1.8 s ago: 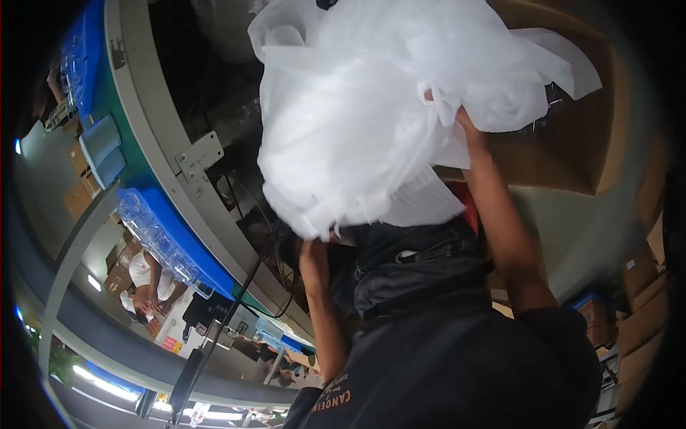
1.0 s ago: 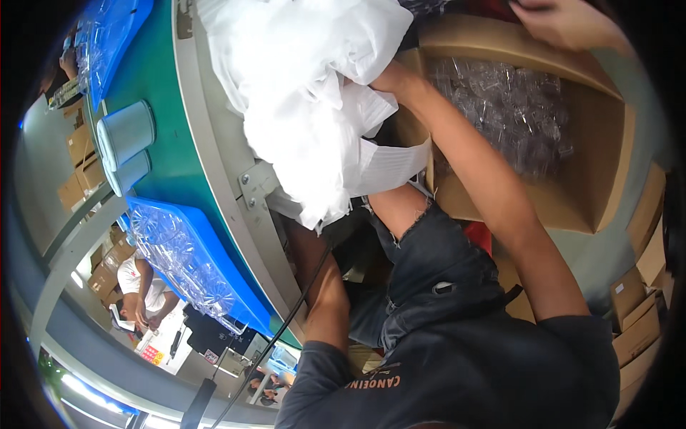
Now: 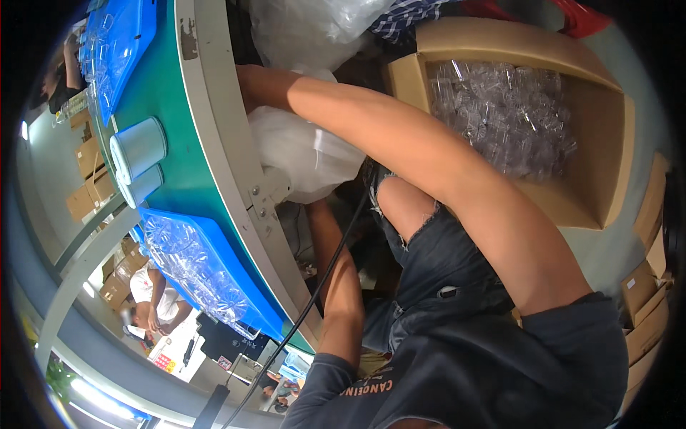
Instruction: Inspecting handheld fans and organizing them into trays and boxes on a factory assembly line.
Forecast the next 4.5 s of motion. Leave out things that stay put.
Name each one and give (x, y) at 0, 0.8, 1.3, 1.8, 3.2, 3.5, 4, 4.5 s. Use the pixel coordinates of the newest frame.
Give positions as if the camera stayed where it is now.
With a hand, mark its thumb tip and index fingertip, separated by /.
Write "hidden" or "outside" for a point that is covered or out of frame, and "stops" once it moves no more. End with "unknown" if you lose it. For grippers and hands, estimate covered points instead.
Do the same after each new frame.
bundle of white foam wrapping sheets: (303, 153) (296, 162) (290, 185) (293, 165) hidden hidden hidden hidden
light blue round fan head: (143, 187) (143, 187) (143, 187) (143, 187) (143, 187) (141, 162) (241, 337) (237, 345)
light blue round fan head: (138, 147) (138, 147) (138, 147) (138, 147) (138, 147) (186, 248) (259, 339) (269, 348)
left hand: (290, 142)/(281, 142) (324, 175)/(311, 174) (291, 152)/(281, 152) (304, 142)/(294, 139) (390, 248)/(391, 239) (393, 327)/(394, 310) (362, 410)/(356, 404) (310, 375)/(298, 375)
right hand: (214, 118)/(206, 106) (227, 132)/(228, 108) (236, 155)/(219, 134) (257, 151)/(254, 116) (162, 183)/(114, 158) (160, 169)/(120, 138) (258, 338)/(224, 326) (251, 354)/(227, 333)

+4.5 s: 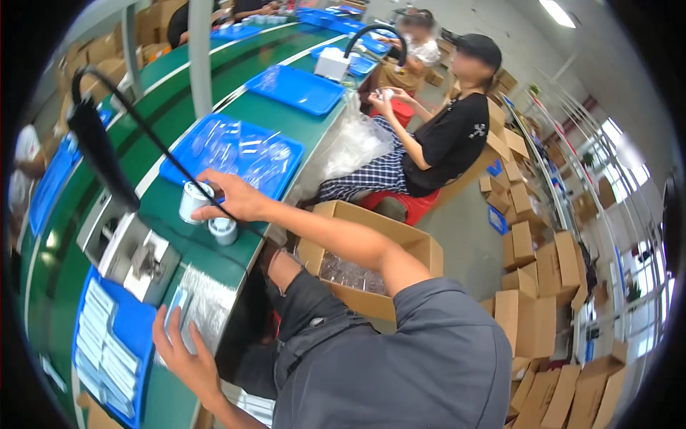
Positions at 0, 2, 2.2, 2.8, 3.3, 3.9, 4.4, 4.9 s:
light blue round fan head: (195, 202) (197, 291) (200, 289) (195, 291) (192, 295) (196, 288) stops
light blue Speed FAN handle: (177, 308) (141, 310) (146, 303) (165, 312) (174, 298) (187, 252) (195, 262) (187, 263)
left hand: (188, 327)/(177, 312) (139, 305)/(135, 296) (147, 294)/(139, 289) (165, 309)/(157, 301) (169, 308)/(158, 293) (212, 294)/(180, 280) (214, 298)/(182, 279) (212, 287)/(183, 276)
right hand: (197, 217)/(199, 189) (180, 298)/(176, 295) (184, 296)/(180, 293) (184, 285)/(176, 282) (190, 304)/(165, 285) (196, 274)/(177, 255) (201, 278)/(183, 265) (198, 273)/(185, 254)

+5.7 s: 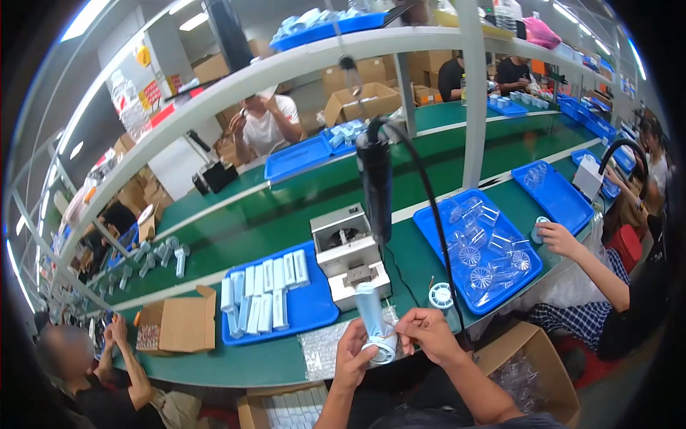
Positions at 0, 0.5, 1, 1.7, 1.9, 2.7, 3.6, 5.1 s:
light blue round fan head: (379, 350) (417, 378) (372, 164) (358, 161) stops
light blue round fan head: (441, 297) (441, 297) (441, 297) (441, 297) (441, 297) (449, 291) (382, 344) (381, 338)
light blue Speed FAN handle: (370, 311) (451, 346) (388, 160) (366, 173) stops
light blue Speed FAN handle: (227, 295) (227, 295) (228, 286) (237, 290) (265, 305) (359, 325) (376, 312) (394, 310)
left hand: (377, 347)/(371, 318) (403, 363)/(399, 342) (242, 294)/(226, 280) (226, 295)/(238, 285) (259, 313)/(266, 298) (378, 342)/(366, 325) (387, 327)/(370, 305) (402, 344)/(380, 327)
right hand: (399, 328)/(397, 329) (477, 334)/(477, 333) (405, 148)/(406, 153) (471, 147)/(463, 147) (495, 307)/(480, 312) (442, 288)/(442, 282) (388, 333)/(389, 304) (404, 333)/(405, 315)

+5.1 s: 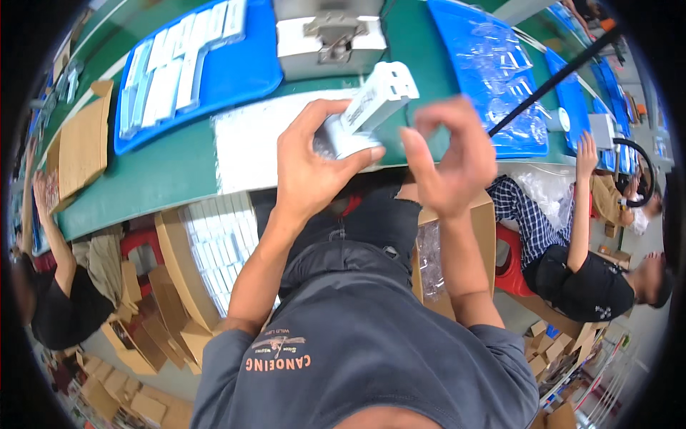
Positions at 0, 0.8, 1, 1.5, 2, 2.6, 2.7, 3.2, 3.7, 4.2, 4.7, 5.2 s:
light blue round fan head: (345, 137) (330, 143) (358, 159) (354, 200) (483, 15) outside outside hidden hidden hidden hidden hidden
light blue round fan head: (557, 120) (557, 120) (557, 120) (557, 120) (557, 120) (556, 120) (556, 120) (554, 120) (503, 237) (329, 117) (344, 131) (312, 120)
light blue Speed FAN handle: (377, 98) (366, 100) (367, 96) (432, 190) (511, 5) outside outside hidden hidden hidden hidden hidden
light blue Speed FAN handle: hidden hidden hidden (113, 67) (133, 51) (116, 36) (119, 58) (334, 279) (368, 276) (230, 86) (276, 71) (351, 86)
left hand: (371, 155)/(344, 118) (362, 143)/(339, 103) (365, 164)/(341, 119) (390, 201)/(383, 173) (141, 74)/(132, 74) (97, 80)/(98, 65) (95, 101)/(92, 79) (305, 279)/(333, 263) (358, 277)/(368, 264) (242, 87)/(251, 68) (298, 68)/(278, 57) (352, 116)/(336, 77)
right hand: (394, 141)/(406, 112) (374, 137)/(370, 140) (400, 152)/(390, 152) (454, 190)/(446, 178) outside/(509, 9) outside outside (554, 105)/(562, 127) (513, 261)/(512, 182) (352, 107)/(360, 75) (314, 118)/(317, 114) (341, 111)/(350, 58)

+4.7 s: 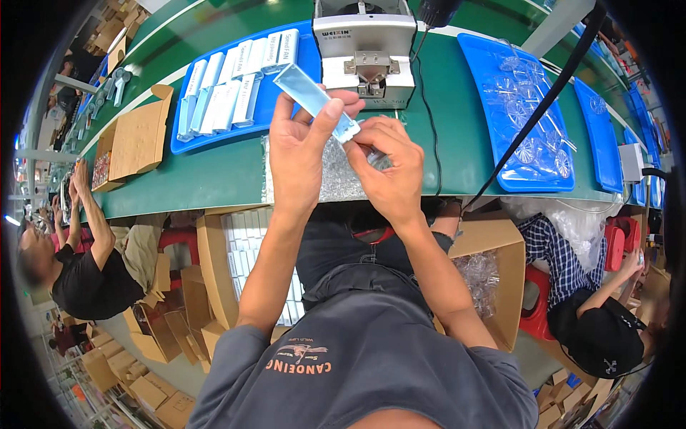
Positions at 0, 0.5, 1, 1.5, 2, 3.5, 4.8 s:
light blue round fan head: (377, 159) (350, 146) (365, 147) (370, 151) (359, 149) (360, 175) outside
light blue Speed FAN handle: (316, 103) (379, 116) (398, 117) (405, 131) (386, 106) (352, 102) outside
left hand: (337, 101)/(322, 89) (384, 145)/(372, 110) (380, 169)/(359, 121) (376, 174)/(363, 129) (378, 162)/(360, 125) (357, 159)/(355, 128) (335, 170)/(333, 160)
right hand: (351, 145)/(354, 141) (373, 140)/(383, 94) (377, 142)/(387, 96) (380, 150)/(384, 112) (389, 159)/(383, 142) (389, 160)/(390, 163) outside

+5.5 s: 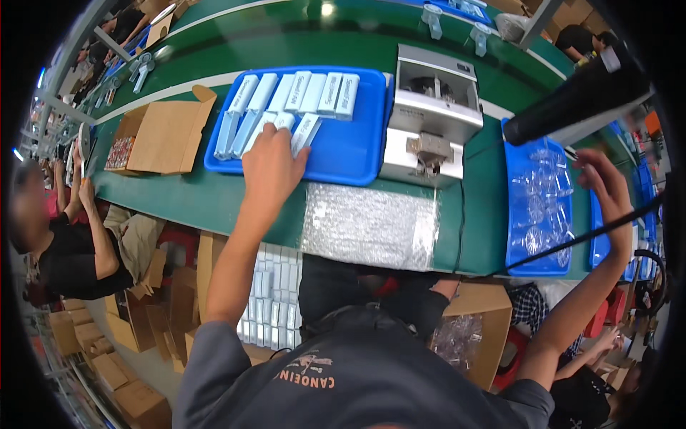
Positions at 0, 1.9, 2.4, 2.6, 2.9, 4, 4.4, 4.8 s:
light blue Speed FAN handle: (304, 134) (371, 220) (354, 225) (346, 223) (353, 225) (374, 228) (369, 235) (392, 295)
clear plastic fan cover: hidden (613, 198) (613, 198) (613, 198) (604, 191) (566, 197) stops
blue plastic tray: (600, 231) (600, 231) (600, 231) (600, 231) (600, 231) (600, 231) (596, 218) (606, 225)
left hand: (305, 150)/(289, 143) (380, 233)/(376, 214) (364, 232)/(355, 207) (357, 229)/(345, 204) (374, 235)/(344, 210) (383, 231)/(375, 211) (382, 232)/(371, 223) (440, 293)/(429, 281)
right hand: (589, 170)/(580, 159) (548, 268)/(534, 271) (588, 242)/(581, 247) (600, 212)/(597, 217) (614, 191)/(608, 201) (571, 222)/(578, 195) (597, 257)/(599, 264) (599, 296)/(601, 287)

